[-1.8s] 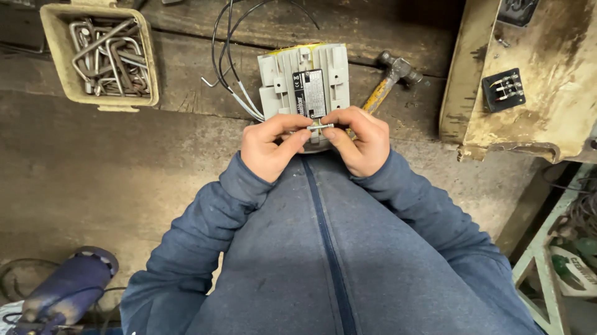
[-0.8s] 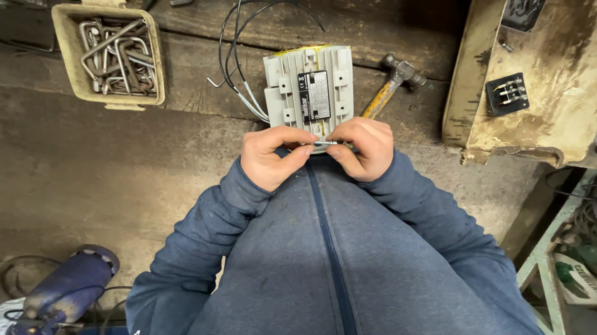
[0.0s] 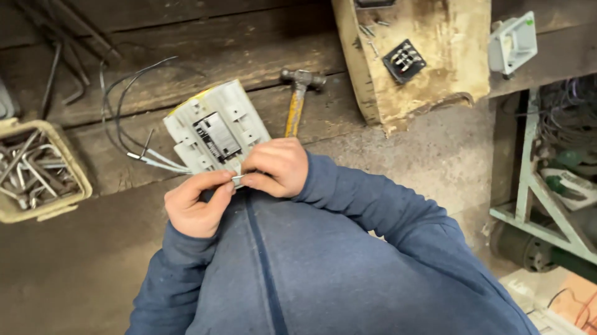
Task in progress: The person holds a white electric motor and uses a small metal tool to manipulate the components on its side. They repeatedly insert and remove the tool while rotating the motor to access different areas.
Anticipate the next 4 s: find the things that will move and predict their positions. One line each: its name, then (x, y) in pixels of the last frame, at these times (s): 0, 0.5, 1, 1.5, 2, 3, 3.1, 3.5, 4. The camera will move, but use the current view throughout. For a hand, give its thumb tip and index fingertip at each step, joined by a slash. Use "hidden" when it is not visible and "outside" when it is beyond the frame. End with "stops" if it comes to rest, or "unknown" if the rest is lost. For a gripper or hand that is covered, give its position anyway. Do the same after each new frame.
small silver hex key: (146, 145) (146, 145) (146, 145) hidden hidden (240, 205) (243, 201) (244, 191) (244, 192)
silver bolt: (238, 178) (243, 175) (380, 42) (380, 42) (380, 42) hidden hidden hidden hidden
left hand: (228, 184)/(225, 174) (236, 183)/(238, 173) (97, 164)/(90, 157) (146, 142)/(131, 130) (146, 150)/(142, 140) (217, 203)/(223, 200) (221, 207)/(228, 205) (225, 190)/(236, 192) (222, 189)/(232, 190)
right hand: (240, 179)/(249, 171) (257, 172)/(262, 193) (350, 72)/(316, 76) (299, 114)/(293, 120) (282, 134)/(276, 140) (236, 209)/(235, 212) (236, 214)/(233, 218) (240, 205)/(231, 213) (242, 199)/(234, 212)

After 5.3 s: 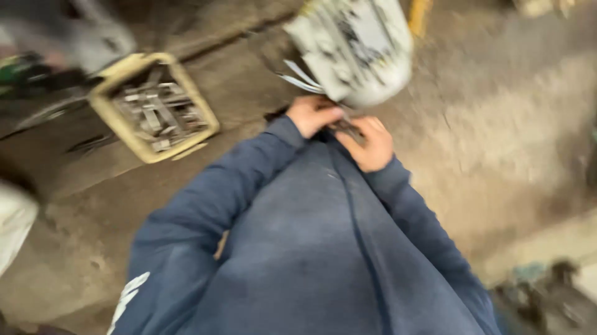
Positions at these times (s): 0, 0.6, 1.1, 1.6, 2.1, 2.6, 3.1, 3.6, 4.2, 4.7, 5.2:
small silver hex key: (346, 126) (356, 117) (357, 120) (358, 114) (358, 113) (357, 119) (358, 116) (353, 114) (355, 122) (354, 112) (359, 117)
left hand: (339, 112)/(342, 111) (350, 106)/(350, 105) (353, 103)/(352, 103) stops
right hand: (346, 133)/(351, 124) (353, 116)/(346, 103) (349, 115)/(346, 99) (356, 111)/(353, 105) (357, 111)/(355, 107) (351, 115)/(354, 109) (354, 113)/(356, 108) (354, 116)/(354, 115) (354, 118)/(352, 114) (352, 116)/(354, 108) (358, 112)/(355, 110)

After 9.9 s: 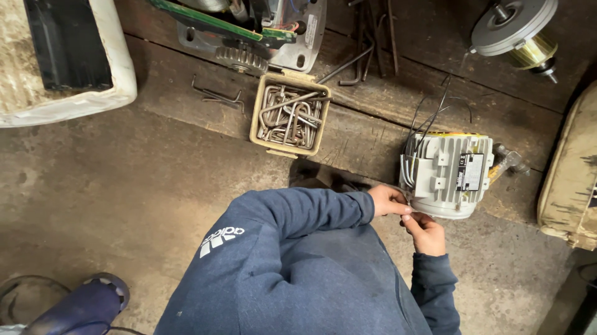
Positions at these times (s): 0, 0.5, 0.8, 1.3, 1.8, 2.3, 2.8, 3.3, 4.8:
small silver hex key: (408, 218) (407, 218) (408, 216) (408, 216) (403, 211) (402, 206) (401, 215) (404, 243) (489, 249)
silver bolt: (409, 202) (409, 202) (409, 202) (410, 204) (403, 202) (402, 197) (400, 204) (419, 237) hidden
left hand: (409, 210)/(406, 209) (409, 209)/(407, 208) (409, 210)/(407, 207) (409, 209)/(407, 207) (402, 204)/(400, 207) (395, 202)/(394, 206) (396, 210)/(394, 209) (416, 241)/(419, 235) (483, 246)/(484, 238)
right hand: (407, 217)/(405, 217) (406, 219)/(405, 218) (404, 220)/(404, 216) (404, 220)/(402, 218) (399, 215)/(401, 218) (406, 218)/(409, 213) (402, 227)/(408, 225) (407, 252)/(409, 237) (484, 256)/(504, 223)

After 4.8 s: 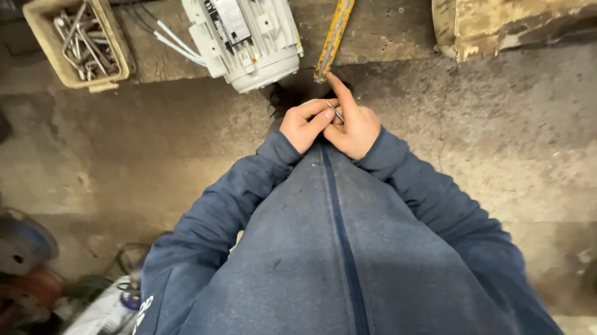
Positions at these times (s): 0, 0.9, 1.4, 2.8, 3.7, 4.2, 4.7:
small silver hex key: (336, 113) (317, 132) (326, 115) (304, 71) (305, 73) (314, 71) (324, 78)
silver bolt: hidden hidden hidden (299, 56) (299, 55) (309, 52) (319, 54)
yellow-handled hammer: (337, 30) (336, 31) (379, 27) stops
left hand: (329, 112)/(337, 101) (304, 110)/(307, 111) (312, 91)/(316, 95) (302, 75)/(314, 69) (301, 83)/(305, 70) (238, 93)/(242, 83) (245, 86)/(240, 63)
right hand: (329, 123)/(334, 72) (319, 86)/(320, 73) (344, 124)/(342, 124) (312, 85)/(311, 103) (310, 85)/(310, 86) (313, 80)/(313, 82) (320, 75)/(324, 78)

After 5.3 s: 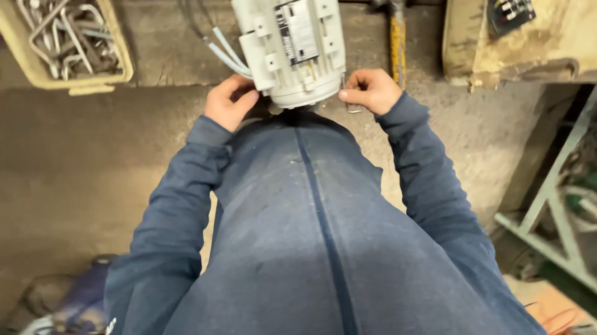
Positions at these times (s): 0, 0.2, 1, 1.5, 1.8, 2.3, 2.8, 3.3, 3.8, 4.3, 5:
left hand: (256, 95)/(255, 86) (251, 102)/(251, 92) (313, 136)/(313, 126) (317, 137)/(318, 128) (312, 139)/(313, 129) (310, 140)/(310, 131) stops

